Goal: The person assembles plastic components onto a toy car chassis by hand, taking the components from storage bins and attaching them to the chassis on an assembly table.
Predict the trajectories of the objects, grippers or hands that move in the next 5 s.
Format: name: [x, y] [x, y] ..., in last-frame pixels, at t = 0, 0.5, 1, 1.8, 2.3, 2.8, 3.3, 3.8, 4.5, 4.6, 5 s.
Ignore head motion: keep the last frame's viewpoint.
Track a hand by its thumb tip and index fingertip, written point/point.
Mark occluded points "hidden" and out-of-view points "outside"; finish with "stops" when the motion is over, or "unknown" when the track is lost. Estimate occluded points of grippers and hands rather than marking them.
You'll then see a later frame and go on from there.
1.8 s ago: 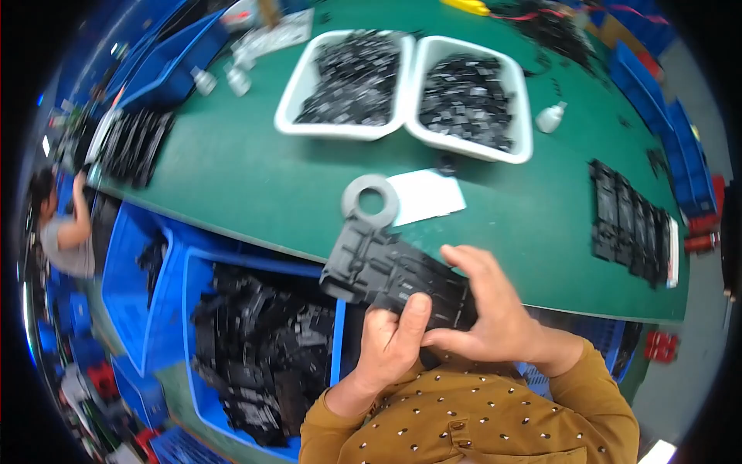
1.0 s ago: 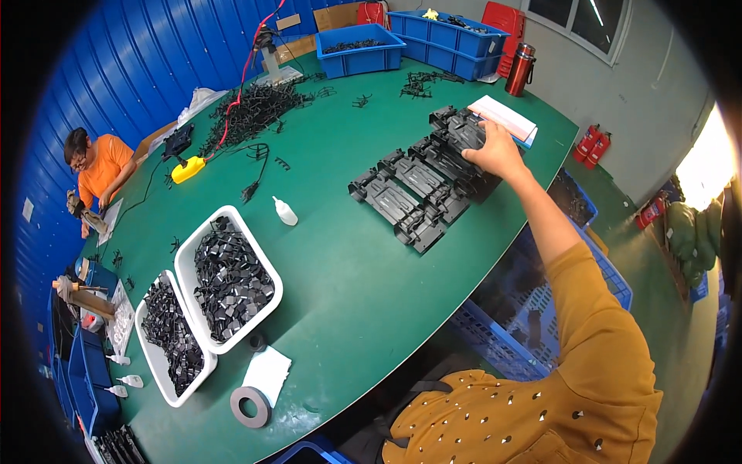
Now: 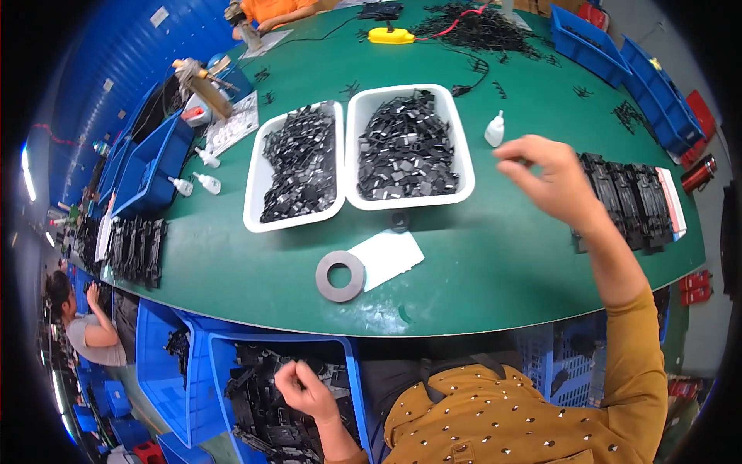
black toy car chassis: hidden hidden hidden [290, 422] [355, 361] [324, 361] [322, 350] [321, 330] [327, 349] stops
small black plastic tab: hidden hidden hidden hidden [355, 313] [370, 333] [382, 339] [383, 335] [387, 250] stops
left hand: [298, 367]/[295, 367] [340, 402]/[318, 403] [313, 416]/[297, 415] [303, 425]/[297, 424] [365, 378]/[356, 367] [321, 361]/[313, 344] [328, 353]/[319, 335] [287, 373]/[276, 348] [332, 344]/[319, 329] stops
right hand: [507, 167]/[503, 154] [429, 144]/[425, 134] [454, 128]/[446, 120] [438, 202]/[429, 198] [364, 317]/[358, 306] [378, 331]/[376, 326] [386, 329]/[382, 324] [389, 334]/[385, 328] [397, 246]/[396, 240] [397, 246]/[396, 241] [391, 244]/[392, 241]

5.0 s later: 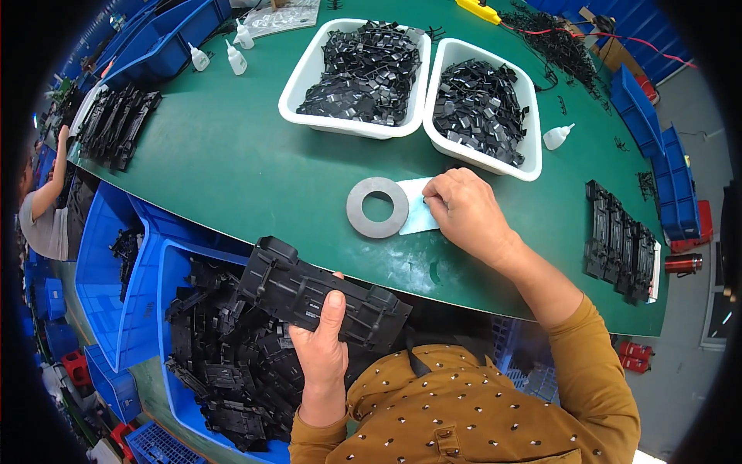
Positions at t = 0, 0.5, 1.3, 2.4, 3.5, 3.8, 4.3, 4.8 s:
small black plastic tab: [424, 200] [441, 252] [426, 305] [418, 298] hidden hidden hidden hidden
small black plastic tab: hidden hidden hidden hidden [491, 115] [450, 202] [428, 194] [426, 244]
left hand: [336, 296]/[321, 272] [323, 290]/[309, 263] [342, 295]/[318, 262] [358, 294]/[332, 262] [336, 293]/[319, 267] [345, 290]/[328, 264] [339, 293]/[323, 267] [331, 288]/[320, 264]
right hand: [433, 198]/[435, 195] [452, 260]/[450, 255] [442, 318]/[435, 308] [439, 314]/[431, 300] [491, 129]/[489, 115] [459, 201]/[453, 193] [437, 195]/[435, 189] [442, 208]/[438, 202]

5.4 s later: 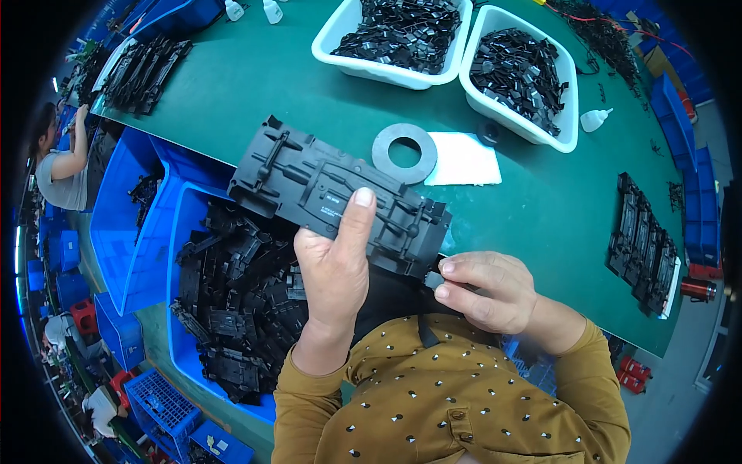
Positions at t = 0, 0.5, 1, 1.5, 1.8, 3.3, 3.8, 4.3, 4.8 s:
black toy car chassis: [340, 200] [343, 195] [348, 193] [349, 197] [350, 218] [375, 227] [373, 228] stops
small black plastic tab: hidden hidden hidden hidden hidden [488, 156] [481, 156] [463, 151] hidden
left hand: [364, 194]/[359, 170] [376, 194]/[380, 185] [386, 198]/[395, 196] [375, 198]/[379, 196] [366, 219]/[367, 205] [390, 228]/[391, 214] [389, 232]/[385, 211] [391, 234]/[388, 214] [388, 233]/[391, 220]
right hand: [448, 298]/[442, 288] [445, 291]/[436, 278] [446, 292]/[438, 278] [447, 271]/[442, 258] [432, 65]/[429, 61] [495, 153]/[491, 150] [486, 162]/[480, 154] [476, 151]/[470, 147] [475, 150]/[472, 145]

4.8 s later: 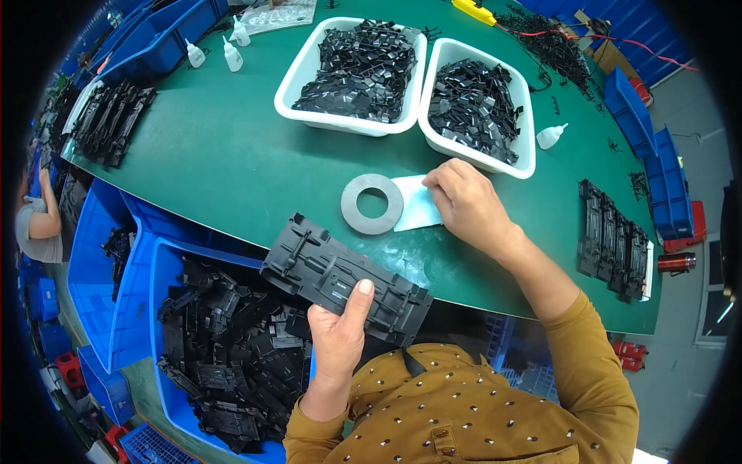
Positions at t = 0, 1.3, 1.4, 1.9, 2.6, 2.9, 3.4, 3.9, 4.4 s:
black toy car chassis: [347, 282] [393, 306] [393, 306] [384, 304] [374, 301] [377, 300] [390, 304] stops
small black plastic tab: hidden [432, 278] [432, 278] [434, 204] [437, 242] [437, 259] [433, 285] [431, 281] [430, 279]
left hand: [364, 283]/[366, 270] [431, 321]/[432, 296] [431, 321]/[432, 296] [421, 313]/[421, 304] [408, 309]/[409, 300] [412, 313]/[409, 296] [435, 317]/[436, 300] [437, 322]/[435, 295] [434, 317]/[431, 295]
right hand: [437, 189]/[434, 185] [449, 294]/[443, 288] [448, 293]/[443, 287] [446, 208]/[443, 200] [435, 190]/[430, 186] [451, 266]/[446, 265] [447, 295]/[445, 295] [448, 297]/[441, 292] [445, 305]/[440, 286]

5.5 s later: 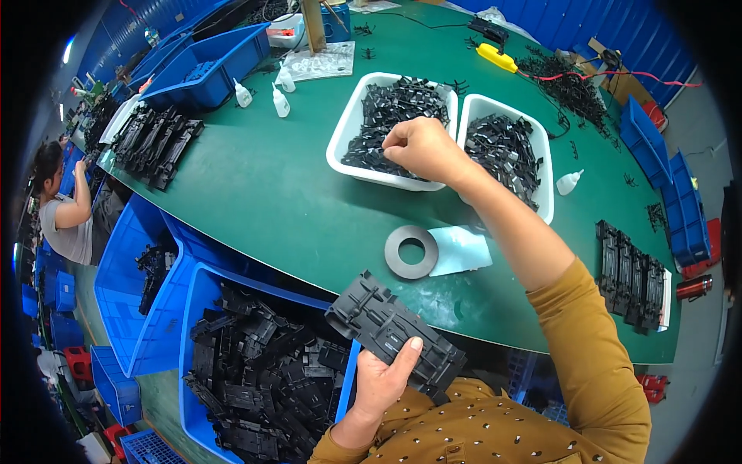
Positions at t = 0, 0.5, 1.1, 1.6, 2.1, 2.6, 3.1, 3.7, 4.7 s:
black toy car chassis: [394, 335] [392, 336] [416, 331] [415, 333] [406, 331] [407, 332] [412, 331] [425, 324] [431, 325]
small black plastic tab: hidden hidden [485, 245] [469, 241] [453, 244] [459, 255] [466, 270] [458, 333] [437, 365]
left hand: [416, 342]/[416, 325] [413, 339]/[416, 333] [436, 340]/[436, 327] [435, 339]/[438, 330] [429, 342]/[429, 324] [429, 338]/[431, 330] [437, 339]/[438, 328] [459, 343]/[462, 342] [452, 368]/[458, 355]
right hand: [391, 152]/[388, 146] [399, 136]/[393, 131] [491, 245]/[484, 240] [476, 243]/[471, 237] [464, 242]/[458, 236] [460, 243]/[458, 239] [480, 279]/[477, 273] [474, 353]/[467, 341] [453, 372]/[448, 366]

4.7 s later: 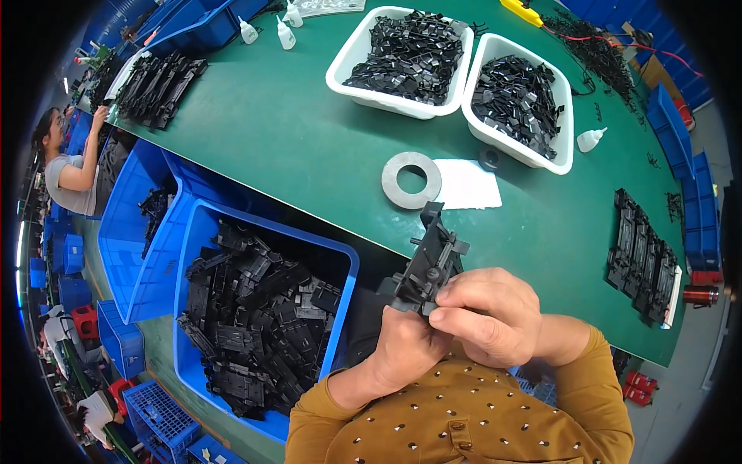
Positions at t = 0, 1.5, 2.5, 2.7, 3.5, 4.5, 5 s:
black toy car chassis: [428, 264] [422, 264] [649, 249] [678, 264] [663, 271] [661, 264] [661, 264]
small white glue bottle: [589, 140] [589, 140] [589, 140] [589, 140] [589, 140] [609, 155] [521, 205]
left hand: [447, 319]/[455, 303] [454, 321]/[449, 299] [547, 309]/[540, 260] [508, 304]/[513, 270] [489, 299]/[488, 267] [366, 290]/[366, 274] [285, 310]/[274, 308]
right hand: [446, 321]/[440, 310] [440, 318]/[438, 313] [593, 283]/[633, 243] [654, 276]/[673, 268] [651, 274]/[668, 271] [605, 156]/[607, 152] [523, 213]/[527, 193]

